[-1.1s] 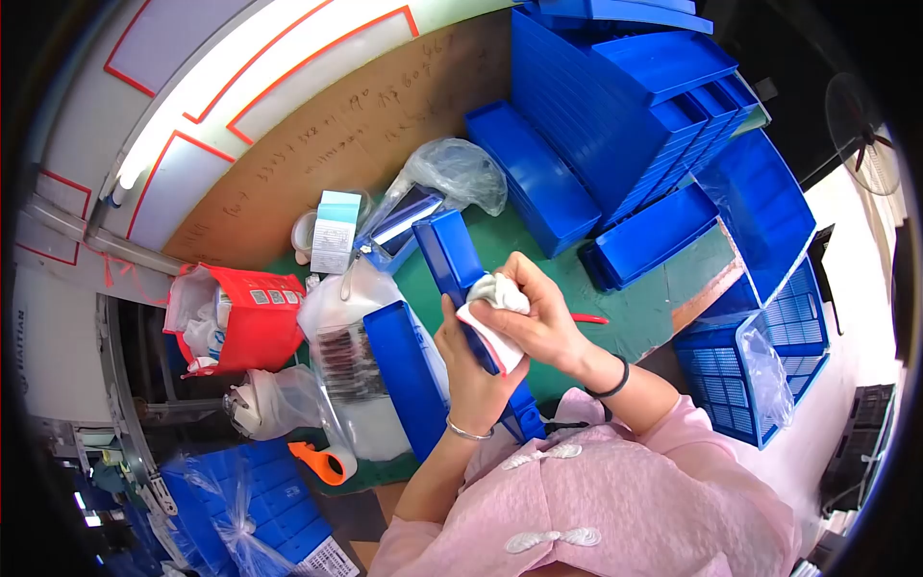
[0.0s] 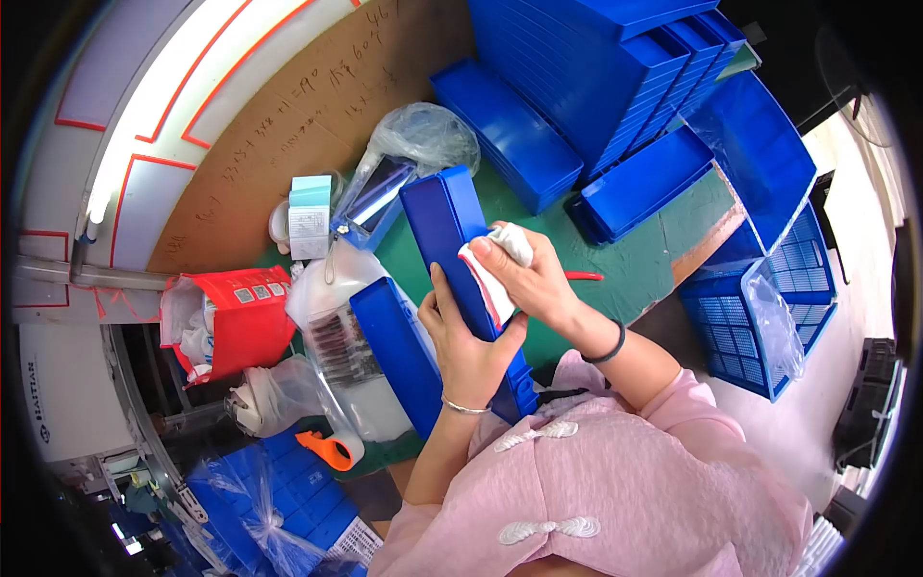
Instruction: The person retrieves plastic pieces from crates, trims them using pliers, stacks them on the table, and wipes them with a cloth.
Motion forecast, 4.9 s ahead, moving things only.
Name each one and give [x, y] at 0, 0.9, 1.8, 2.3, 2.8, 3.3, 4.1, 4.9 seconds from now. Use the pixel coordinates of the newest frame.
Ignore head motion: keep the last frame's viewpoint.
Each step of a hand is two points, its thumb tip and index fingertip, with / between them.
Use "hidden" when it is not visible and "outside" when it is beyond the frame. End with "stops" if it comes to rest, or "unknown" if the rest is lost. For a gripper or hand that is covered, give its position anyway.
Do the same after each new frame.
white cloth with red edge: [495, 270] [512, 378] [508, 366] [542, 339] [503, 375] [521, 372] [522, 330] [513, 345]
long blue plastic tray: [464, 288] hidden [441, 319] [434, 322] [433, 311] [442, 315] [465, 279] [459, 288]
long blue plastic tray: [398, 353] [398, 353] [398, 353] [398, 353] [398, 353] [398, 353] [376, 353] [390, 344]
right hand: [480, 242]/[476, 258] [504, 373]/[505, 371] [497, 359]/[493, 354] [533, 315]/[520, 334] [489, 367]/[489, 372] [501, 382]/[497, 371] [504, 337]/[508, 330] [500, 349]/[505, 338]

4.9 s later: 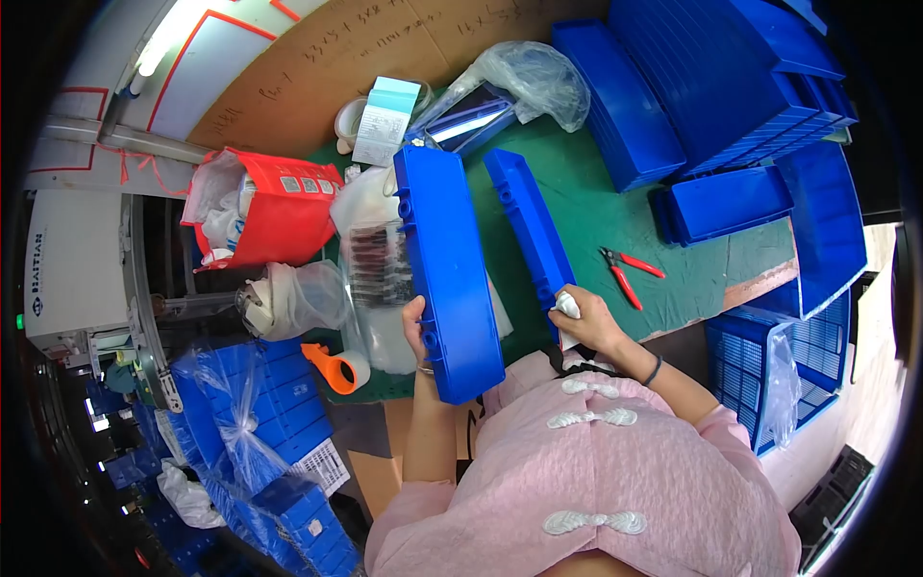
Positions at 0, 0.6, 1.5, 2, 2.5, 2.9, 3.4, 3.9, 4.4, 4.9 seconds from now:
white cloth with red edge: [567, 313] [534, 307] [576, 217] [553, 209] [560, 202] [611, 186] [563, 222] [679, 119] [572, 189] [605, 176]
long blue plastic tray: [534, 238] [590, 250] stops
long blue plastic tray: [447, 274] [467, 229] [512, 239] [523, 245] [532, 239] [530, 234] [539, 244] [546, 232] [562, 242] [534, 240]
left hand: [415, 296]/[458, 274] [494, 267]/[461, 239] [544, 289]/[469, 253] [558, 296]/[495, 234] [566, 295]/[505, 232] [565, 299]/[501, 228] [572, 298]/[501, 236] [574, 295]/[510, 230] [581, 295]/[527, 233] [546, 294]/[532, 247]
right hand: [554, 313]/[561, 304] [530, 302]/[527, 276] [576, 205]/[556, 185] [536, 218]/[546, 199] [544, 211]/[551, 167] [585, 189]/[585, 164] [558, 211]/[558, 192] [659, 102]/[650, 94] [563, 183]/[561, 168] [591, 157]/[588, 144]

